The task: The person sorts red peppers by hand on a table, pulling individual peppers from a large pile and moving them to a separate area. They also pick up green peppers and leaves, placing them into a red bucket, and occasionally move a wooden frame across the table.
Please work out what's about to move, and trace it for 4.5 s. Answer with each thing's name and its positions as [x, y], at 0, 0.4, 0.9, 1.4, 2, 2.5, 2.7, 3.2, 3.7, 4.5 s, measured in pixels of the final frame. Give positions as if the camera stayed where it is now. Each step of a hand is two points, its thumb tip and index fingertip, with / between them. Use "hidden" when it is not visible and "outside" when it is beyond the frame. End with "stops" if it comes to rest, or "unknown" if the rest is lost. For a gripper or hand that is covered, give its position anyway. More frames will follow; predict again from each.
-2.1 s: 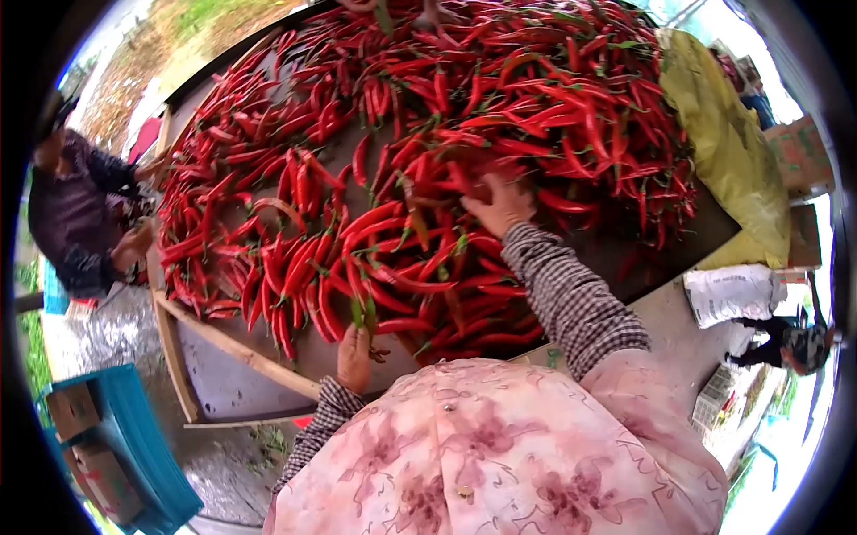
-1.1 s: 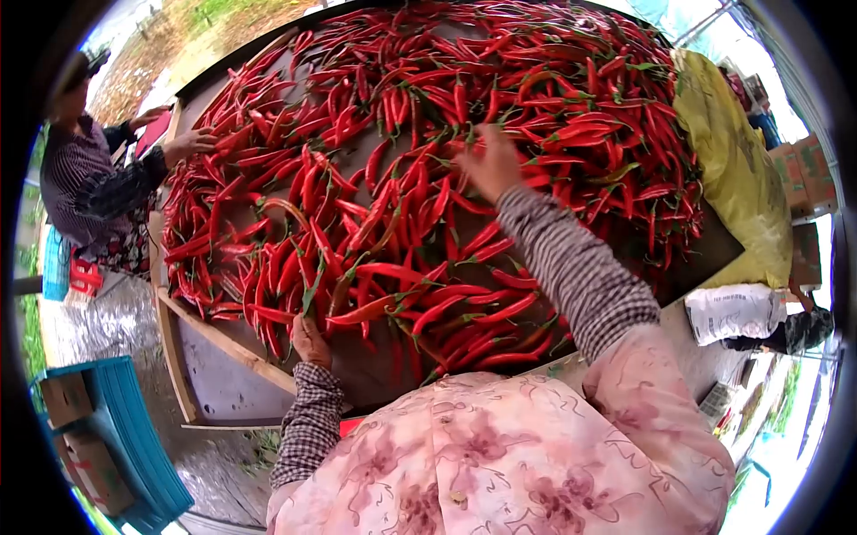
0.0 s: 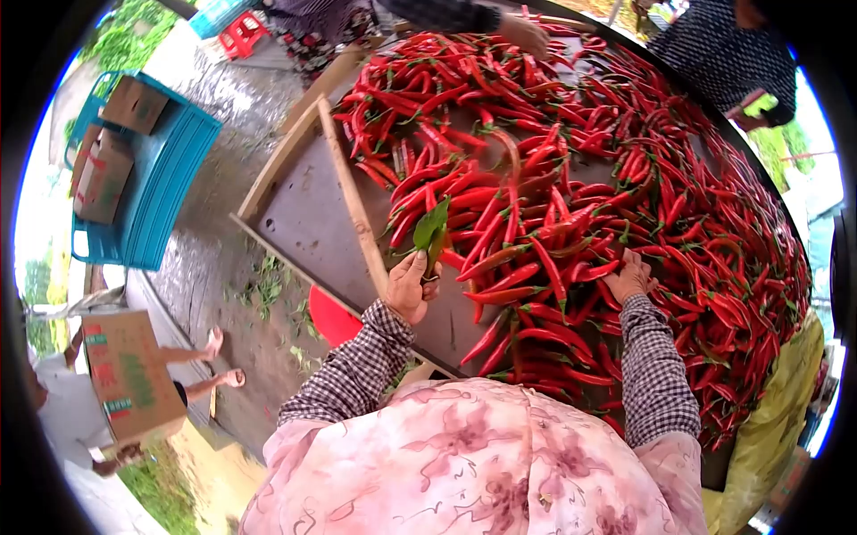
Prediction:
bunch of green leaves and stems: [430, 233] [304, 316] [299, 340] hidden hidden hidden hidden hidden hidden hidden
left hand: [418, 250]/[434, 256] [305, 325]/[314, 322] [296, 351]/[295, 358] [478, 314]/[475, 270] [476, 291]/[508, 265] [476, 272]/[503, 249] [482, 289]/[505, 254] [526, 184]/[547, 180] [536, 196]/[544, 190] [567, 199]/[588, 186]
right hand: [601, 273]/[623, 252] [602, 268]/[624, 248] [604, 267]/[622, 249] [575, 276]/[588, 265] [603, 339]/[618, 322] [591, 340]/[628, 322] [592, 343]/[626, 323] [594, 346]/[624, 324] stops

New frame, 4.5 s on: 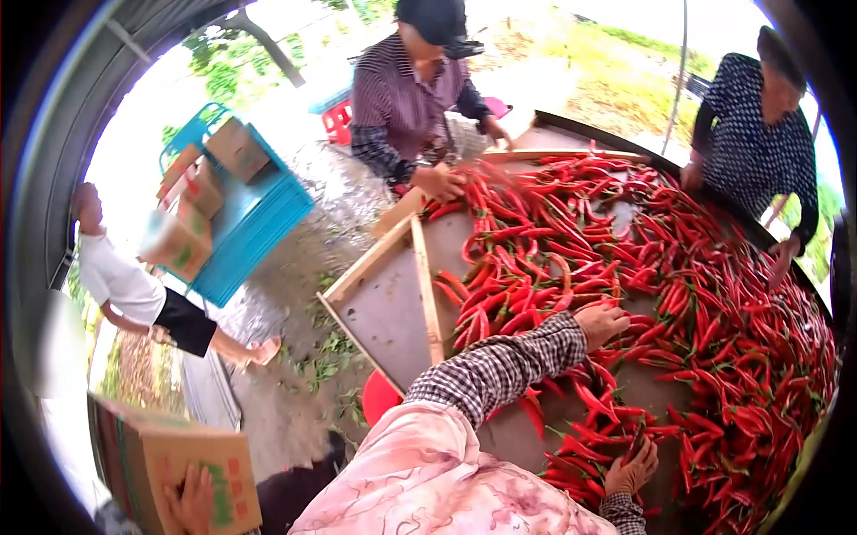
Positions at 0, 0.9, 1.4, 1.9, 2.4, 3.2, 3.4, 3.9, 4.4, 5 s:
pair of dark red peppers: [633, 445] [634, 444] [634, 444] [633, 444] [634, 443] [637, 440] [665, 415] [698, 441] [658, 465] [636, 463]
heap of red peppers: hidden hidden hidden hidden hidden [534, 328] [534, 328] [551, 312] stops
left hand: [608, 333]/[626, 321] [559, 512]/[572, 515] [561, 513]/[576, 517] [555, 518]/[571, 524] [558, 516]/[575, 524] [554, 510]/[578, 515] [581, 466]/[600, 472] [602, 356]/[627, 342] [628, 412]/[666, 400] [591, 398]/[599, 387]
right hand: [622, 462]/[649, 438] [625, 460]/[649, 438] [622, 461]/[649, 438] [622, 460]/[649, 438] [621, 462]/[649, 439] [626, 454]/[649, 436] [648, 425]/[656, 419] [680, 448]/[685, 444] [644, 470]/[641, 469] [616, 473]/[641, 457]

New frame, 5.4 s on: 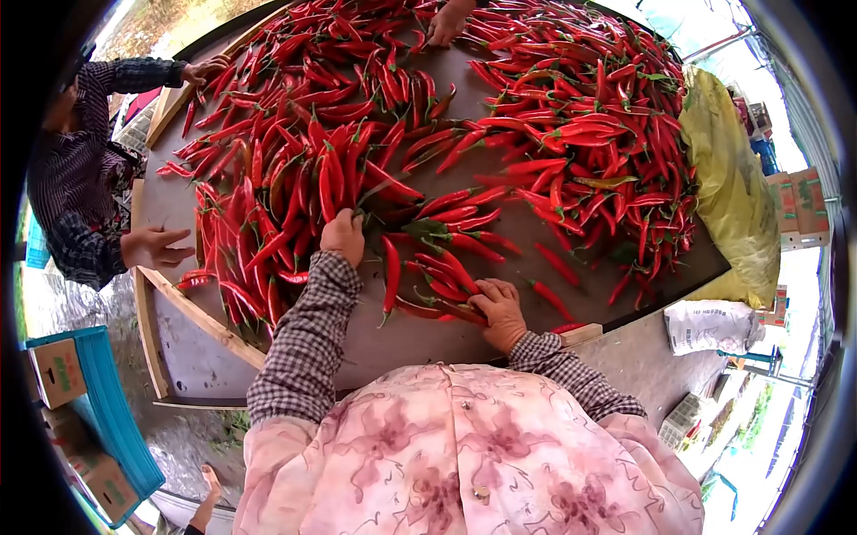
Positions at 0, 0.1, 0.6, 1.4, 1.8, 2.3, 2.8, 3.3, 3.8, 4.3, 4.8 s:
green pepper leaves: [364, 217] [381, 222] [390, 227] [446, 335] [440, 336] [442, 338] [404, 317] [389, 323] [386, 319] [382, 311] [378, 312]
small green leaf: hidden hidden hidden hidden [557, 281] [597, 267] [531, 280] hidden hidden hidden hidden
small red pepper: [569, 328] [569, 328] [569, 328] [569, 328] [569, 328] [569, 328] [566, 329] [562, 330] [550, 337] [527, 304] hidden
left hand: [365, 214]/[358, 218] [382, 219]/[373, 221] [381, 230]/[379, 232] [437, 349]/[431, 338] [437, 346]/[428, 337] [439, 351]/[428, 337] [400, 326]/[390, 317] [382, 325]/[375, 320] [374, 322]/[373, 314] [365, 316]/[368, 306] [389, 308]/[403, 307]
right hand: [476, 322]/[470, 303] [472, 326]/[463, 308] [500, 333]/[505, 292] [612, 260]/[617, 248] [565, 277]/[560, 267] [584, 270]/[603, 254] [530, 280]/[530, 262] [568, 326]/[565, 315] [562, 328]/[558, 323] [534, 295]/[530, 287] [394, 312]/[380, 297]

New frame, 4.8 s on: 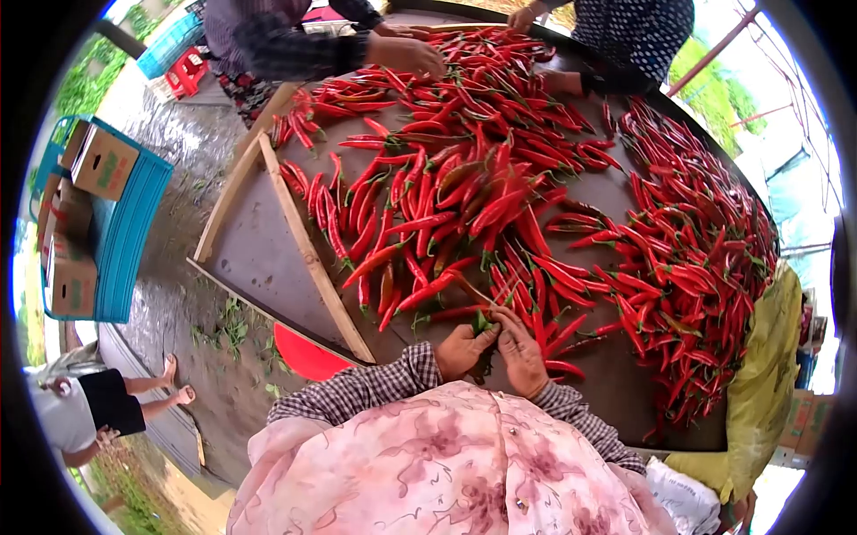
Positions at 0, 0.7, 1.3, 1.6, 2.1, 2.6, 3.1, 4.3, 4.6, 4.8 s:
green pepper leaves: [483, 325] [307, 430] hidden hidden hidden hidden hidden hidden hidden hidden
heap of red peppers: [428, 207] [428, 207] [428, 207] [445, 195] [430, 147] [386, 94] [388, 102] hidden hidden hidden
left hand: [494, 327]/[501, 333] [308, 421]/[311, 421] [365, 313]/[343, 277] [489, 285]/[500, 248] [468, 199]/[468, 162] [420, 124]/[435, 100] [459, 378]/[485, 353] [412, 247]/[406, 210] [402, 207]/[404, 171] [423, 173]/[411, 157]
right hand: [503, 333]/[496, 314] [496, 355]/[500, 325] [533, 380]/[578, 334] [536, 348]/[574, 301] [532, 335]/[565, 287] stops

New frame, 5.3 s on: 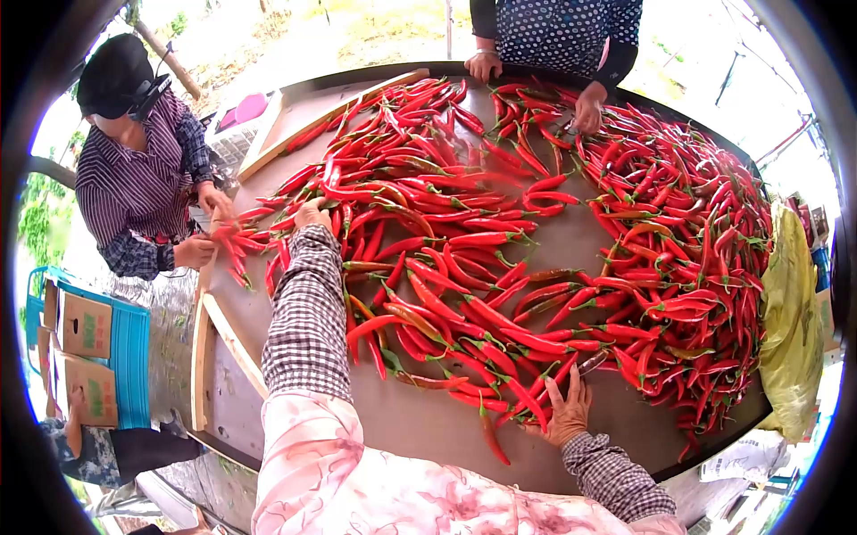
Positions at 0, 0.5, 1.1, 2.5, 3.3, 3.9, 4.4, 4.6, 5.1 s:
handful of red peppers: hidden hidden [537, 401] [563, 426] [560, 425] [506, 341] [493, 324] [440, 291] hidden
dark red pepper: [491, 435] [491, 435] [491, 435] [491, 435] [491, 435] [494, 447] [465, 380] hidden hidden
green pepper stems: [325, 203] [315, 281] hidden hidden [375, 425] [485, 468] [494, 412] [465, 360] [322, 307]
left hand: [326, 211]/[320, 199] [306, 280]/[309, 272] [357, 341]/[361, 346] [394, 385]/[396, 373] [378, 426]/[379, 436] [489, 463]/[493, 457] [493, 383]/[496, 383] [453, 331]/[454, 336] [327, 283]/[330, 283]
right hand: [527, 430]/[547, 380] [531, 430]/[549, 380] [531, 428]/[549, 382] [548, 423]/[551, 423] [550, 420]/[553, 415] [535, 385]/[575, 339] [514, 347]/[537, 305] [474, 322]/[486, 284] [517, 400]/[524, 370]

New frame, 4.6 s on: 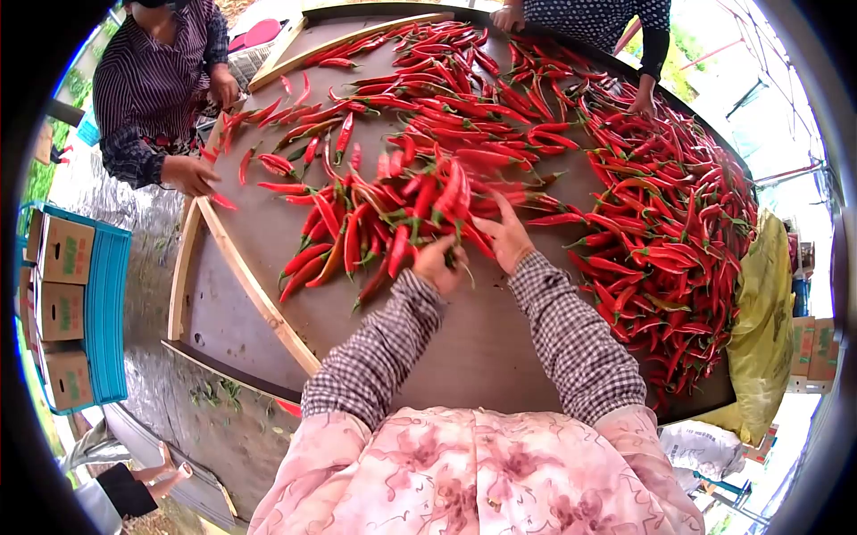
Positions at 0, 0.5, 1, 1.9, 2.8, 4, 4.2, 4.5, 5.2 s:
green pepper stems: [461, 265] [329, 197] [341, 203] [361, 213] hidden hidden hidden hidden hidden
cluster of red peppers: hidden hidden hidden [624, 261] [542, 267] [481, 283] [478, 291] stops
left hand: [452, 235]/[453, 240] [338, 173]/[340, 174] [332, 273]/[294, 279] [378, 230]/[363, 221] [407, 258]/[403, 253] stops
right hand: [477, 222]/[489, 195] [507, 310]/[517, 279] [515, 344]/[524, 321] [518, 342]/[532, 318] [511, 297]/[523, 269] [532, 264]/[529, 257] [594, 280]/[588, 278] [614, 285]/[640, 282] [592, 253]/[597, 243]

